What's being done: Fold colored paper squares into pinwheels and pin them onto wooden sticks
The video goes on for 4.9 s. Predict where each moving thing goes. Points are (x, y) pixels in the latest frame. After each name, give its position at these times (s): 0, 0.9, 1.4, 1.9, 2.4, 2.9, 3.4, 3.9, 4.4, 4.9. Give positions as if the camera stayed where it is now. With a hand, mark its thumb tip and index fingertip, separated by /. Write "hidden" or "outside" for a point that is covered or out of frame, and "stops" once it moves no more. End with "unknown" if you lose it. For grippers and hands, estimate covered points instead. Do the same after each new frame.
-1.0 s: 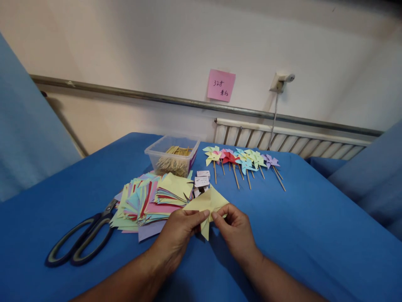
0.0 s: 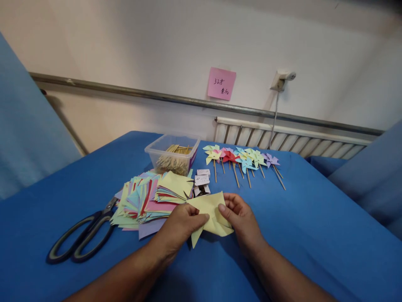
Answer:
yellow paper pinwheel: (210, 216) (217, 211) (216, 210) (214, 209) (198, 199) (205, 205) (210, 209) (210, 209) (210, 209) (210, 225)
left hand: (212, 217)/(210, 221) (217, 213)/(219, 210) (216, 210)/(220, 208) (214, 208)/(219, 203) (196, 198)/(196, 187) (206, 205)/(209, 204) (211, 208)/(215, 206) (212, 210)/(214, 211) (213, 210)/(215, 210) (213, 226)/(217, 226)
right hand: (220, 207)/(221, 198) (221, 202)/(222, 197) (222, 203)/(223, 196) (222, 204)/(222, 199) (215, 221)/(216, 205) (211, 218)/(211, 223) (213, 213)/(216, 220) (213, 213)/(217, 219) (212, 212)/(216, 218) (213, 218)/(215, 200)

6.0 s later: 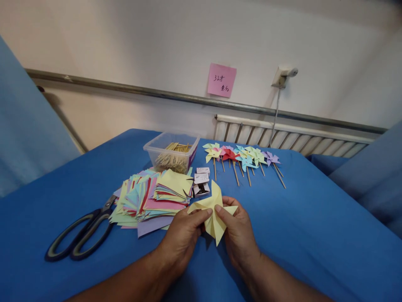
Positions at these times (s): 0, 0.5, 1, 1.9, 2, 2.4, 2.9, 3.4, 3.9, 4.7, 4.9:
yellow paper pinwheel: (214, 211) (198, 198) (205, 204) (207, 206) (207, 206) (207, 207) (210, 218) (216, 213) (215, 211) (182, 182) (183, 182)
left hand: (213, 209)/(215, 202) (195, 197)/(198, 188) (206, 206)/(208, 200) (210, 208)/(209, 210) (210, 208)/(209, 210) (210, 210)/(211, 210) (211, 221)/(215, 214) (213, 214)/(211, 217) (214, 211)/(210, 219) (182, 183)/(180, 184) (182, 183)/(180, 185)
right hand: (218, 207)/(220, 200) (212, 220)/(212, 201) (212, 214)/(213, 220) (213, 213)/(215, 219) (213, 213)/(215, 218) (211, 213)/(214, 218) (214, 211)/(218, 198) (216, 206)/(221, 198) (215, 206)/(222, 198) (214, 196)/(211, 195) (207, 193)/(202, 190)

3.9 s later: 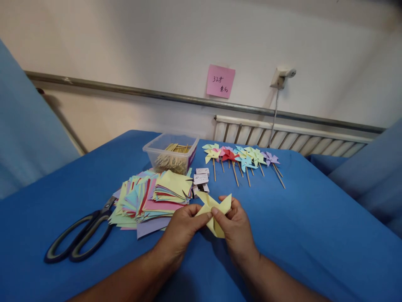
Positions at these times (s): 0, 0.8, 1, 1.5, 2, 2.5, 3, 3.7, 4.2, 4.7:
yellow paper pinwheel: (214, 211) (181, 183) (182, 183) (186, 189) (191, 192) (187, 188) (186, 190) (188, 190) (194, 195) (197, 198)
left hand: (213, 211)/(209, 220) (180, 184)/(178, 185) (181, 184)/(179, 186) (186, 188)/(188, 189) (192, 192)/(194, 189) (188, 190)/(189, 189) (189, 190)/(190, 190) (189, 190)/(191, 189) (196, 195)/(195, 198) (197, 195)/(197, 200)
right hand: (213, 207)/(221, 199) (213, 197)/(210, 196) (206, 194)/(202, 190) (197, 191)/(198, 190) (199, 190)/(197, 188) (200, 187)/(200, 190) (201, 185)/(200, 187) (201, 183)/(202, 187) (223, 208)/(218, 208) (222, 212)/(219, 211)

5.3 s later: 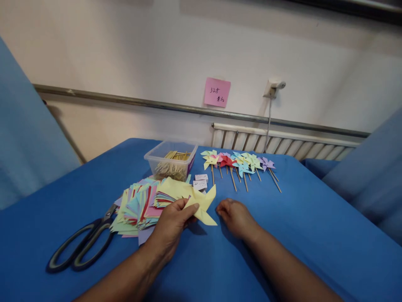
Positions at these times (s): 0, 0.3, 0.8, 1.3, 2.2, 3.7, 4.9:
yellow paper pinwheel: (200, 205) (199, 205) (201, 208) (202, 208) (203, 209) (205, 210) (209, 212)
left hand: (200, 203)/(202, 206) (200, 203)/(200, 208) (203, 207)/(202, 211) (204, 208)/(202, 211) (204, 208)/(202, 213) (204, 208)/(201, 215) (208, 213)/(205, 217)
right hand: (221, 212)/(218, 215) (224, 210)/(221, 210) (225, 206)/(223, 209) (228, 209)/(228, 209) (226, 210)/(227, 210) (231, 211)/(229, 212) (213, 215)/(212, 219)

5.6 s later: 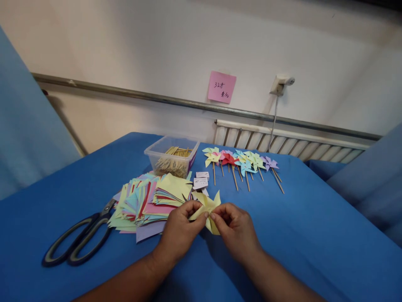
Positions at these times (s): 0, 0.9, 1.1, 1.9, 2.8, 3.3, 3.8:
left hand: (209, 213)/(205, 215) (208, 216)/(208, 215) (208, 218)/(209, 217) (206, 219)/(205, 221) (208, 217)/(206, 220) (209, 212)/(203, 209) (210, 213)/(209, 208)
right hand: (214, 215)/(213, 221) (215, 215)/(217, 194) (215, 216)/(214, 202) (211, 220)/(215, 222) (213, 218)/(216, 221) (210, 214)/(213, 218) (213, 213)/(211, 217)

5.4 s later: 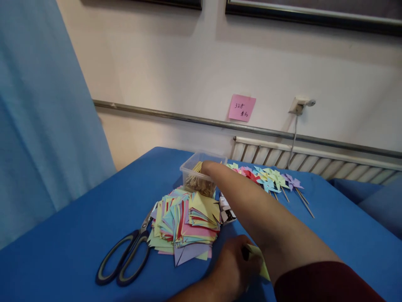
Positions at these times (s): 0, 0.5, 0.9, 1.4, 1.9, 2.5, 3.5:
yellow paper pinwheel: (258, 257) (264, 259) (257, 246) (261, 232) (261, 239) (266, 232) (255, 229)
wooden stick: hidden hidden (264, 155) (278, 214) (282, 216) (280, 214) (272, 211)
left hand: (262, 262)/(261, 257) (259, 261)/(257, 258) (258, 246)/(252, 244) (263, 231)/(265, 224) (265, 245)/(269, 246) (265, 231)/(264, 239) (259, 229)/(257, 228)

